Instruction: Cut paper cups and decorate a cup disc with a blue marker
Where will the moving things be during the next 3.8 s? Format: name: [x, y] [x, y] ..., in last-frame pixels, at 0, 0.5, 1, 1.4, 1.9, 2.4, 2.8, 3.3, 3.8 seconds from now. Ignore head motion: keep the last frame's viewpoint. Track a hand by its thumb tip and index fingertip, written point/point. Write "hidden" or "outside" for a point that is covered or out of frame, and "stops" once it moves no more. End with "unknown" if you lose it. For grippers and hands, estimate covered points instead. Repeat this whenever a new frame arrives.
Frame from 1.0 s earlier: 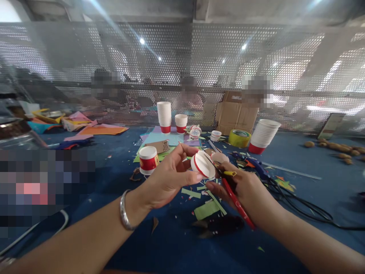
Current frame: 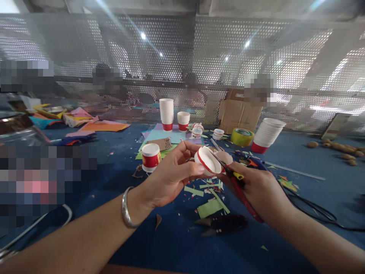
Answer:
small cut-down red and white paper cup: [208, 161] [211, 165] [210, 161] [213, 165] [214, 167] [214, 171] [214, 172] [217, 177] [214, 172]
left hand: [208, 168]/[204, 154] [210, 170]/[207, 156] [206, 161]/[206, 154] [209, 167]/[204, 159] [207, 167]/[204, 159] [207, 169]/[207, 162] [205, 168]/[208, 161] [210, 176]/[213, 165] [205, 168]/[209, 163]
right hand: [223, 173]/[225, 174] [227, 173]/[226, 173] [227, 173]/[228, 173] [228, 174]/[226, 170] [231, 173]/[228, 172] [233, 173]/[231, 175] [238, 172]/[232, 174] [242, 176]/[229, 173] [238, 171]/[232, 172]

